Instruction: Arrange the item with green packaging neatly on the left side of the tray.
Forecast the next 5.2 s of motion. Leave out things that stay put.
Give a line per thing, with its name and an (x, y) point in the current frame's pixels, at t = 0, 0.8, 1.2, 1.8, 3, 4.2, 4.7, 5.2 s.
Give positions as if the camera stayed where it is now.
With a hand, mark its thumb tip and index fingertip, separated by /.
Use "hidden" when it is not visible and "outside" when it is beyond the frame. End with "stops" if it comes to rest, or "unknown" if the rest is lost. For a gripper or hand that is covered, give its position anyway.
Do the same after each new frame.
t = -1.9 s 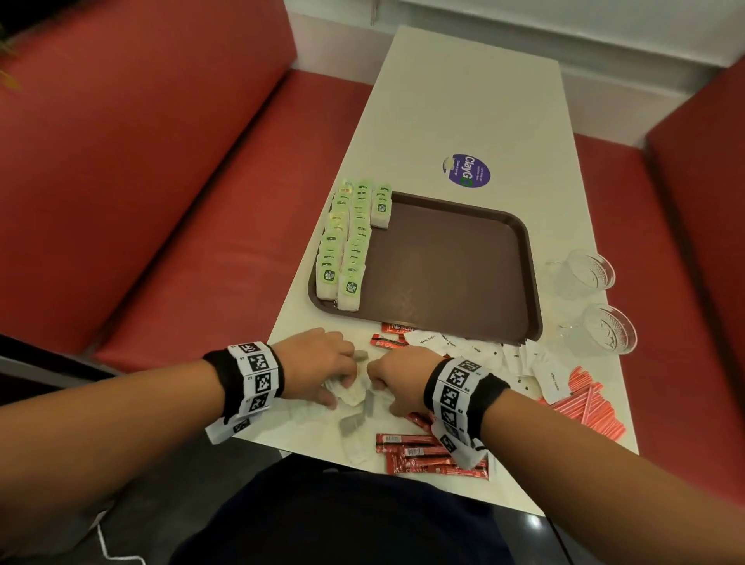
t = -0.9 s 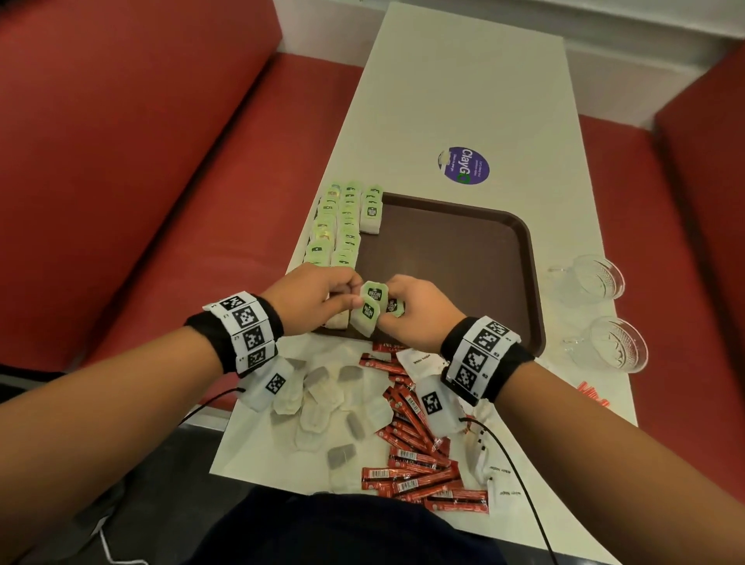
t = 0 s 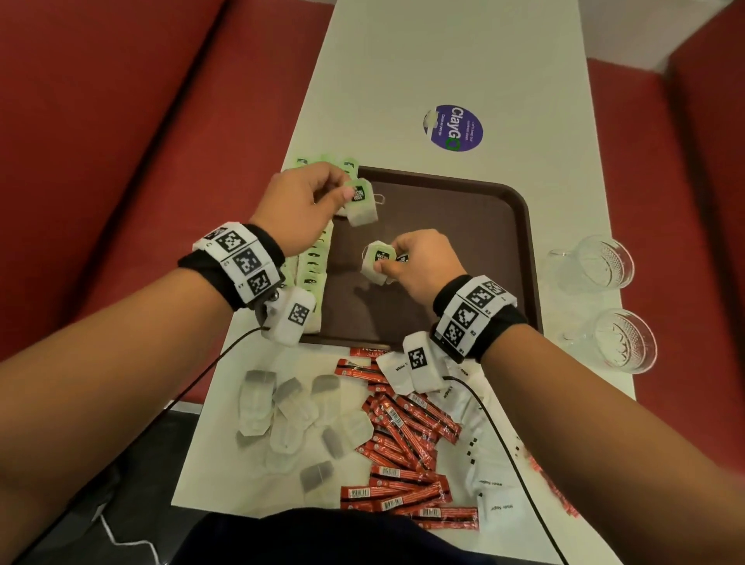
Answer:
green-tagged tea bag: (361, 202) (349, 218) hidden hidden hidden hidden hidden hidden
green-tagged tea bag: (377, 261) (381, 268) (383, 261) (355, 227) hidden hidden hidden hidden
green-tagged tea bag: (402, 257) (406, 267) (407, 261) (400, 261) (388, 260) (349, 232) (346, 227) (342, 222)
left hand: (348, 189)/(349, 191) (361, 203)/(337, 196) (405, 219)/(390, 221) (351, 214)/(350, 211) (409, 238)/(395, 234) (363, 211)/(340, 183) (370, 239)/(357, 236) (298, 434)/(309, 410)
right hand: (375, 262)/(385, 263) (383, 266)/(388, 266) (384, 260)/(390, 265) (397, 258)/(387, 257) (390, 260)/(405, 242) (398, 340)/(395, 341) (392, 347)/(388, 338) (346, 456)/(348, 406)

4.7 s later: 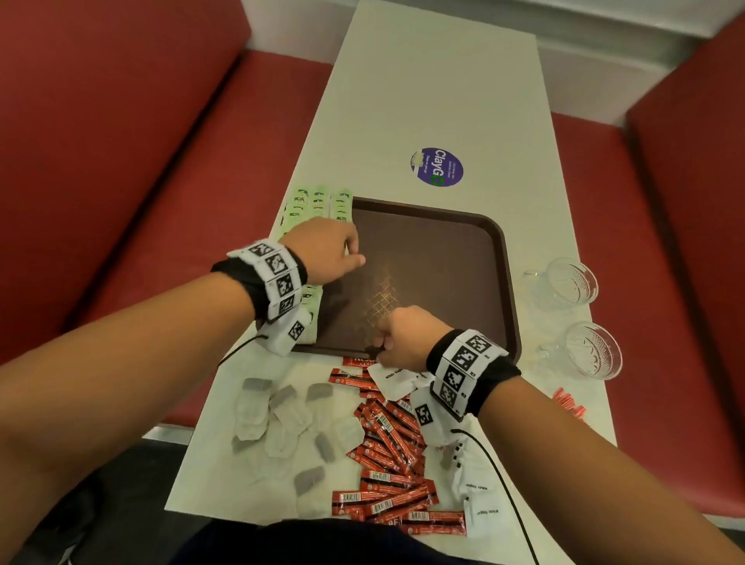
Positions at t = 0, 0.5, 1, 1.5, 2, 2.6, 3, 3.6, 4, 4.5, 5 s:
green-tagged tea bag: (291, 410) (297, 419) (305, 401) (325, 323) (333, 275) (339, 257) (338, 258) hidden hidden hidden hidden
green-tagged tea bag: (340, 439) (337, 440) (349, 388) (361, 340) (372, 294) (370, 299) (379, 274) (368, 262) (336, 263) (341, 266) (335, 259)
left hand: (363, 257)/(352, 255) (293, 438)/(304, 416) (305, 406)/(307, 400) (324, 316)/(327, 315) (337, 265)/(336, 263) (353, 232)/(330, 230) (375, 223)/(346, 244) (362, 253)/(358, 253) (337, 249)/(334, 241) (355, 251)/(332, 246) (334, 286)/(323, 284)
right hand: (382, 356)/(378, 348) (338, 458)/(341, 412) (340, 413)/(353, 406) (341, 322)/(343, 317) (369, 299)/(369, 286) (379, 296)/(378, 295) (382, 287)/(391, 293) (371, 275)/(375, 244) (381, 330)/(373, 329) (392, 346)/(373, 353) (344, 368)/(339, 359)

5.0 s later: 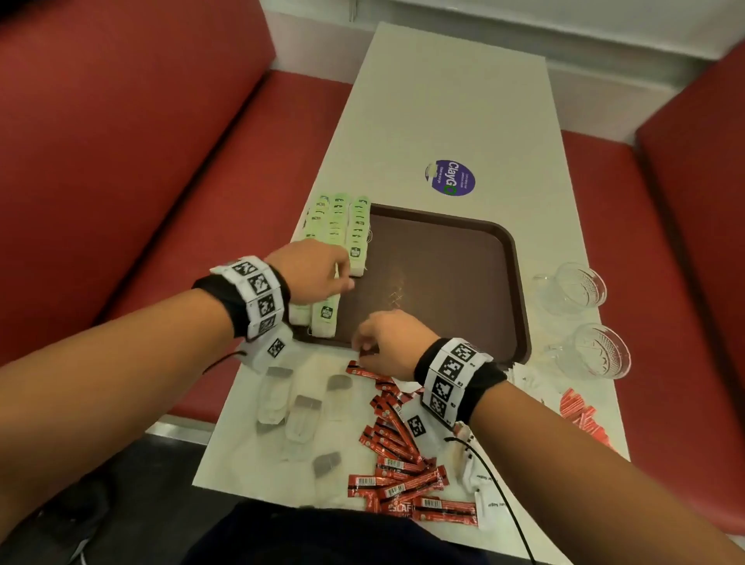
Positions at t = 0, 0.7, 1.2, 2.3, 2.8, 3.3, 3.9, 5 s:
green-tagged tea bag: (275, 395) (275, 389) (284, 364) (348, 260) (360, 263) (360, 263) hidden hidden
green-tagged tea bag: (339, 396) (328, 395) (328, 367) (383, 292) (394, 293) (391, 289) (373, 284) (357, 279)
left hand: (354, 282)/(344, 280) (273, 414)/(278, 383) (289, 365)/(292, 364) (343, 262)/(338, 260) (350, 255)/(347, 237) (380, 237)/(363, 238) (372, 268)/(370, 270) (369, 267)/(351, 262)
right hand: (362, 358)/(357, 350) (347, 407)/(330, 376) (338, 369)/(334, 366) (374, 294)/(381, 291) (389, 295)/(389, 296) (389, 288)/(390, 292) (386, 296)/(386, 297) (378, 346)/(380, 343)

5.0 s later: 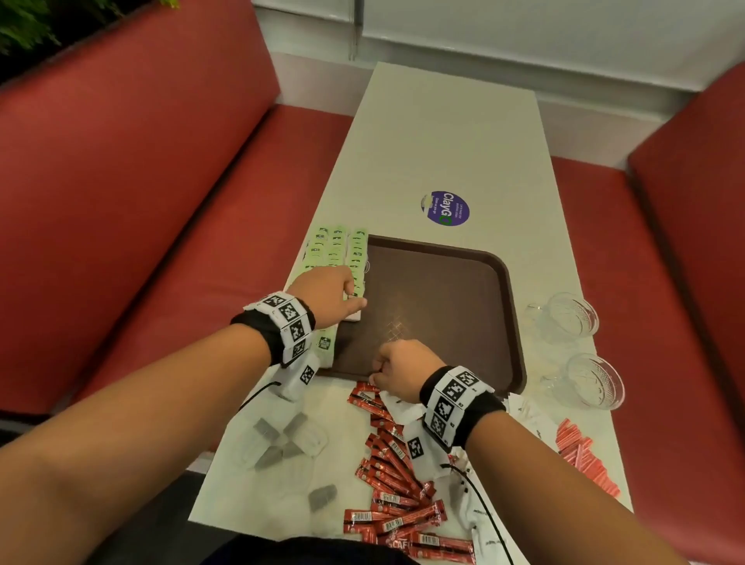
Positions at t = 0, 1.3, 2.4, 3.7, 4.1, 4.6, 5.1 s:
green-tagged tea bag: (256, 441) (274, 414) (332, 343) (351, 320) hidden hidden hidden
green-tagged tea bag: (306, 433) (305, 411) (353, 342) (384, 343) (381, 325) (350, 331) (349, 324)
left hand: (365, 300)/(347, 295) (275, 419)/(276, 403) (335, 339)/(329, 342) (367, 301)/(348, 291) (380, 333)/(377, 320) (351, 320)/(351, 318) (360, 303)/(342, 292)
right hand: (374, 377)/(377, 373) (317, 415)/(323, 412) (337, 350)/(338, 347) (381, 348)/(381, 348) (375, 329)/(378, 328) (372, 357)/(375, 348) (391, 377)/(386, 376)

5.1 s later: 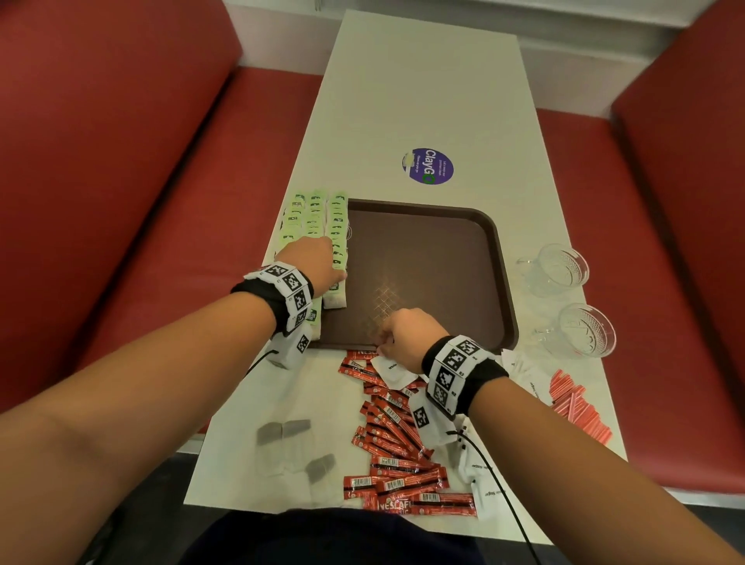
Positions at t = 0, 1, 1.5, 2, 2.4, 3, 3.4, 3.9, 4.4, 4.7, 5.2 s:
green-tagged tea bag: (270, 447) (268, 437) (267, 417) (271, 409) (288, 376) (315, 323) (334, 309) hidden hidden hidden hidden
green-tagged tea bag: (297, 444) (288, 443) (310, 401) (315, 384) (319, 370) (337, 320) (376, 303) (377, 307) (362, 303) (345, 306) (337, 311)
left hand: (345, 271)/(325, 260) (269, 436)/(273, 423) (265, 406)/(269, 389) (270, 431)/(279, 403) (277, 395)/(277, 388) (319, 331)/(314, 323) (331, 300)/(329, 297) (349, 296)/(329, 288) (370, 288)/(359, 295) (346, 286)/(345, 291) (352, 289)/(333, 278)
right hand: (382, 344)/(377, 343) (300, 453)/(296, 446) (325, 408)/(308, 388) (326, 396)/(315, 385) (322, 376)/(322, 370) (327, 331)/(329, 336) (364, 307)/(372, 310) (380, 301)/(382, 313) (364, 297)/(367, 303) (361, 309)/(363, 312) (378, 346)/(374, 342)

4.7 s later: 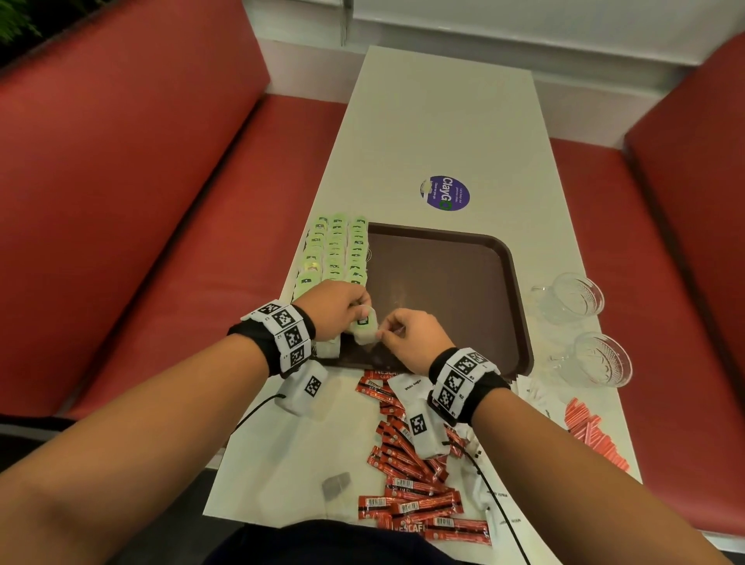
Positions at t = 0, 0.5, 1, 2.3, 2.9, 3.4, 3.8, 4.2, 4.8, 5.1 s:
green-tagged tea bag: (364, 326) (356, 331) (354, 330) (351, 333) hidden hidden hidden hidden hidden hidden
green-tagged tea bag: (339, 496) (339, 496) (339, 496) (340, 479) (369, 360) (350, 322) (353, 339) stops
left hand: (366, 307)/(365, 312) (371, 309)/(353, 299) (352, 315)/(349, 295) (334, 477)/(338, 467) (374, 349)/(364, 352) (346, 308)/(346, 301) (353, 327)/(343, 311) (363, 328)/(352, 317) (284, 303)/(290, 298) (286, 297)/(291, 299)
right hand: (380, 330)/(382, 333) (395, 366)/(390, 362) (397, 367)/(391, 363) (377, 431)/(368, 417) (370, 363)/(378, 360) (397, 359)/(402, 345) (425, 366)/(423, 367) (424, 368)/(424, 370) (380, 327)/(388, 324) (351, 310)/(359, 313)

